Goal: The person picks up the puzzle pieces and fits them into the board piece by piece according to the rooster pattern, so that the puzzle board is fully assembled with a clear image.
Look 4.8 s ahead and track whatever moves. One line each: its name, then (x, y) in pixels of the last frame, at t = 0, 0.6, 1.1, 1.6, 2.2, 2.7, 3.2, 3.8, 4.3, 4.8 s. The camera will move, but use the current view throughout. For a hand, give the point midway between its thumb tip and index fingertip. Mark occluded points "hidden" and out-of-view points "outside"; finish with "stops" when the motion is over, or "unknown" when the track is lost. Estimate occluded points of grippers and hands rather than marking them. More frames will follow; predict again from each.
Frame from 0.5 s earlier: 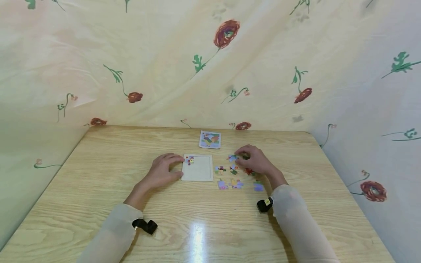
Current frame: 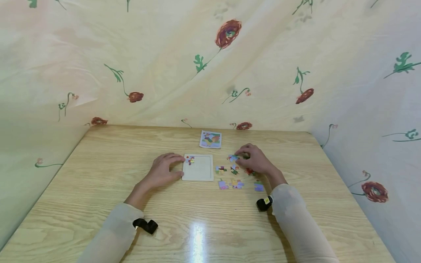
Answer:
blue sky puzzle piece: (234, 158) (228, 156) (215, 155) (204, 158) (200, 161) stops
right hand: (242, 159) (237, 157) (224, 156) (213, 159) (208, 161) (207, 161) (206, 160) (206, 161) (218, 158) (247, 157)

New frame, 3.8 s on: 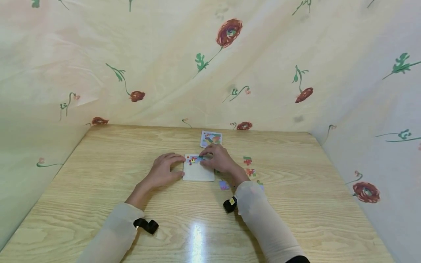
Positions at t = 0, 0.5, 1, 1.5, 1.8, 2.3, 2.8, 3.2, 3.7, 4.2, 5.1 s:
green and red puzzle piece: (247, 160) (247, 160) (247, 160) (247, 160) (247, 158) (247, 158) (245, 157) (236, 156) (226, 155) (217, 156) (208, 158)
right hand: (207, 160) (219, 156) (247, 155) (258, 157) (258, 158) (257, 159) (255, 158) (245, 156) (234, 156) (225, 157) (217, 158)

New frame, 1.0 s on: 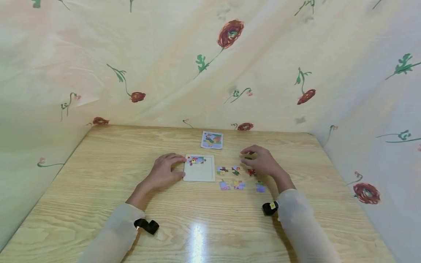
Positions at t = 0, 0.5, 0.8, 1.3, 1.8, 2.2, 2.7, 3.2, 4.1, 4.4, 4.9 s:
green and red puzzle piece: (248, 162) (248, 162) (248, 161) (248, 161) (246, 160) (236, 158) (226, 158) (217, 158) (208, 159) stops
right hand: (248, 158) (259, 159) (259, 160) (258, 161) (255, 160) (245, 159) (235, 158) (226, 159) (217, 160) stops

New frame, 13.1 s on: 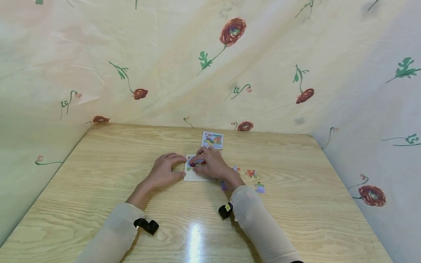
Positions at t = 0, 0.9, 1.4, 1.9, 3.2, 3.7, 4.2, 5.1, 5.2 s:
puzzle piece with dark green tail: (237, 169) hidden hidden hidden (236, 168) (234, 166) (222, 164) (203, 163) (202, 163)
right hand: (198, 167) (203, 161) (218, 162) (239, 163) (246, 171) (244, 169) (232, 167) (213, 165) (212, 165)

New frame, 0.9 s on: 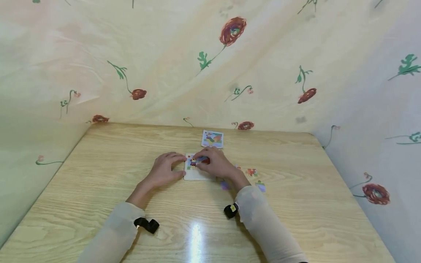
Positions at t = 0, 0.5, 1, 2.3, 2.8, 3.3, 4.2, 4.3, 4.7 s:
puzzle piece with dark green tail: hidden hidden hidden (236, 170) (234, 169) (222, 166) (202, 165) stops
right hand: (202, 163) (218, 164) (239, 166) (247, 173) (244, 171) (231, 169) (212, 167) stops

